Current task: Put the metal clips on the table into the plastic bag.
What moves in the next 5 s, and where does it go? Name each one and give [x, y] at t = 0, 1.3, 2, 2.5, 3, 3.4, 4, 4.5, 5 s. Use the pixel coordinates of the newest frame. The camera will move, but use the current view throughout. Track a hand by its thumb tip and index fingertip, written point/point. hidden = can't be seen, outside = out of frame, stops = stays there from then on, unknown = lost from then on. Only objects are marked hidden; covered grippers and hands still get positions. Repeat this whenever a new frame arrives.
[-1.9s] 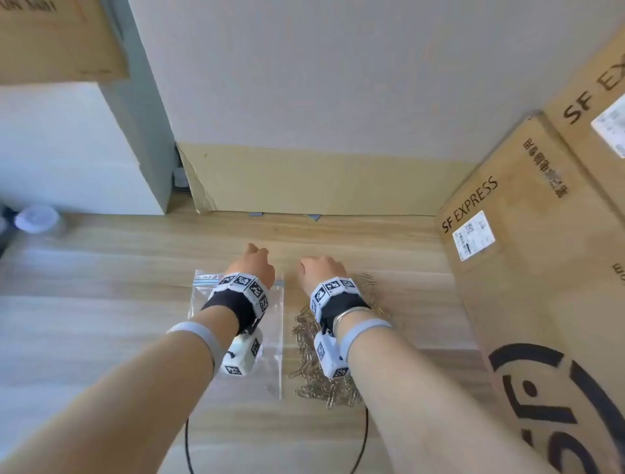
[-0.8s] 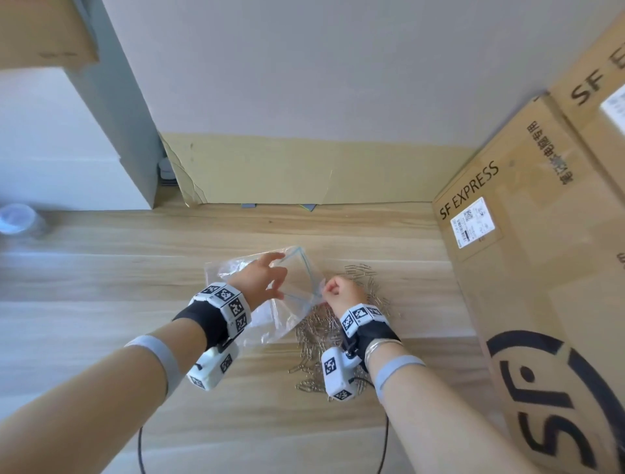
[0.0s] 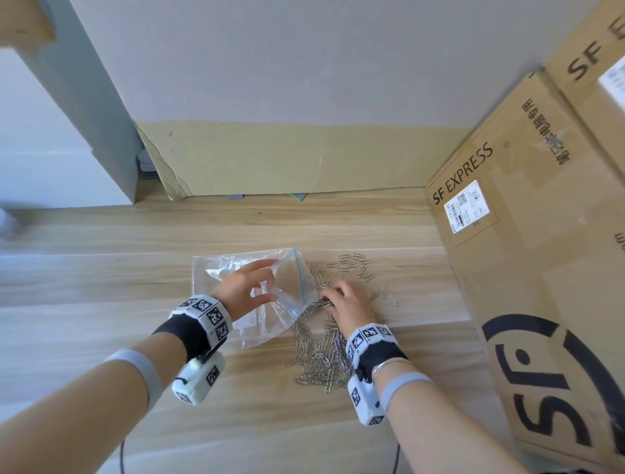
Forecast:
pile of metal paper clips: [325, 337] [325, 337] [325, 337] [325, 337] [325, 337] [336, 345] [326, 345] [330, 338] [312, 265]
left hand: [274, 297]/[269, 290] [262, 291]/[251, 292] [267, 293]/[257, 292] [257, 290]/[247, 294] [271, 293]/[265, 296] [271, 291]/[264, 296] [269, 293]/[260, 297] [267, 298]/[260, 301] [268, 298]/[262, 302]
right hand: [327, 305]/[321, 293] [301, 254]/[289, 256] [305, 276]/[300, 273] [343, 281]/[337, 256] [387, 305]/[387, 281] [355, 308]/[355, 297] [324, 333]/[323, 304] [327, 317]/[327, 301] [305, 263]/[304, 248]

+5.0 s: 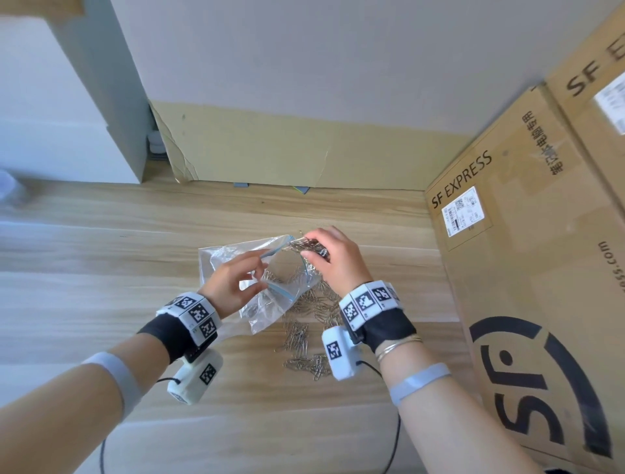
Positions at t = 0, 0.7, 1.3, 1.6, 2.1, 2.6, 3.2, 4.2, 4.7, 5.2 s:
clear plastic zip bag: [268, 281] [255, 275] [259, 276] [260, 277] [263, 274] [264, 274] [254, 284] [258, 274] [255, 274] [252, 273]
pile of metal paper clips: [312, 249] [306, 319] [308, 329] [309, 332] [311, 326] [318, 326] [309, 334] [309, 334] [314, 329] [304, 328]
left hand: [266, 282]/[260, 284] [247, 269]/[234, 271] [254, 270]/[253, 260] [253, 271]/[253, 260] [258, 274]/[258, 262] [260, 280]/[254, 273] [261, 282]/[257, 278] [247, 270]/[236, 268] [244, 268]/[233, 267] [241, 267]/[229, 265]
right hand: [305, 250]/[305, 236] [330, 264]/[319, 249] [303, 306]/[302, 281] [294, 354]/[280, 303] [305, 314]/[299, 309] [325, 295]/[320, 289] [267, 268]/[260, 259] [368, 295]/[353, 267] [338, 295]/[317, 283] [316, 288]/[287, 273]

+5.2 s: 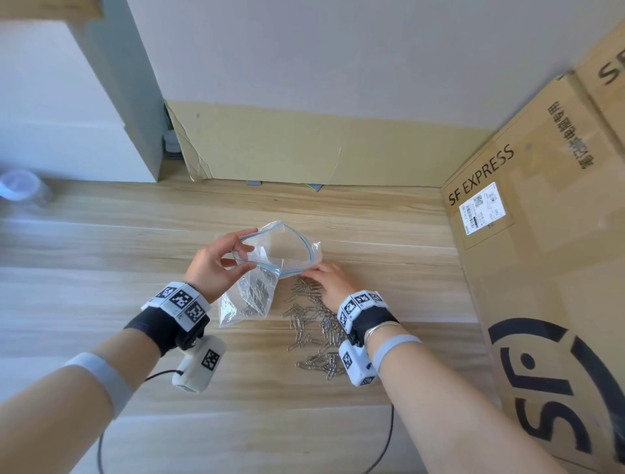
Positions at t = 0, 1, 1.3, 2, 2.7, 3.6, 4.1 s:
clear plastic zip bag: [266, 271] [273, 277] [279, 280] [282, 282] [285, 282] [287, 279] [278, 284]
pile of metal paper clips: [318, 327] [319, 338] [325, 347] [337, 327] [329, 325] [339, 326] [310, 335]
left hand: [254, 265]/[242, 263] [262, 274]/[253, 272] [271, 279]/[262, 277] [276, 282]/[269, 281] [277, 282]/[269, 280] [280, 283]/[274, 279] [282, 280]/[278, 275]
right hand: [329, 286]/[299, 271] [289, 339]/[281, 325] [310, 357]/[300, 335] [324, 384]/[314, 382] [324, 351]/[323, 302] [354, 302]/[349, 297] [288, 269]/[283, 261]

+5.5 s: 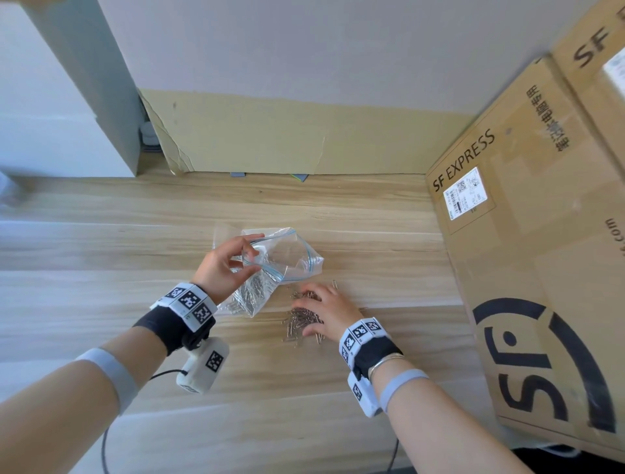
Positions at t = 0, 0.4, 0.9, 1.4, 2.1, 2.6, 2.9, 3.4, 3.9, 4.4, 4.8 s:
pile of metal paper clips: [307, 316] [310, 323] [308, 328] [308, 328] [308, 328] [307, 329] [298, 332] [319, 326] stops
right hand: [302, 335]/[292, 306] [310, 309]/[306, 307] [319, 273]/[315, 275] [284, 247]/[278, 245] [319, 290]/[301, 279] [310, 304]/[293, 303] [290, 330]/[284, 326] [318, 349]/[305, 303] [319, 313]/[315, 311] [331, 280]/[325, 279] [283, 260]/[273, 252]

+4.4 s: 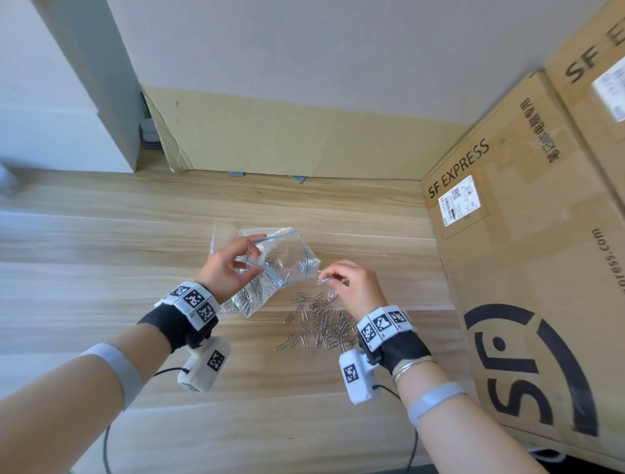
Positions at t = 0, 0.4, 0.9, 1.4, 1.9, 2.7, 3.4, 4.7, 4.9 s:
pile of metal paper clips: [320, 324] [320, 324] [320, 324] [320, 324] [323, 330] [309, 326] [309, 329] [301, 333] [301, 334]
right hand: [326, 281]/[320, 279] [279, 260]/[270, 252] [348, 298]/[343, 294] [371, 305]/[373, 311] [350, 310]/[350, 335] [311, 342]/[306, 314] [322, 306]/[321, 300] [307, 341]/[297, 307] [308, 353]/[293, 314]

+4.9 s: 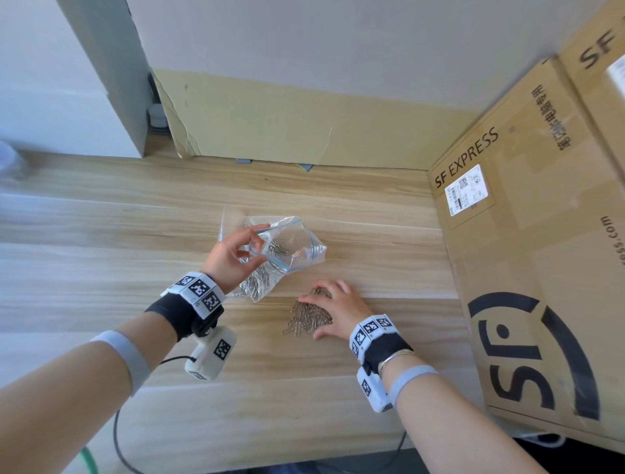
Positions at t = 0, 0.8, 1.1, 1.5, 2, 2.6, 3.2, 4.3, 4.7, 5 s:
pile of metal paper clips: [310, 315] [313, 317] [310, 315] [310, 315] [310, 315] [310, 315] [312, 310] [325, 305] [326, 306] [329, 301]
right hand: [314, 337]/[299, 300] [319, 296]/[317, 295] [317, 256]/[315, 253] [281, 245]/[278, 235] [354, 277]/[350, 287] [339, 295]/[345, 318] [317, 303]/[317, 318] [320, 317]/[313, 300] [323, 304]/[322, 304] [328, 292]/[326, 291]

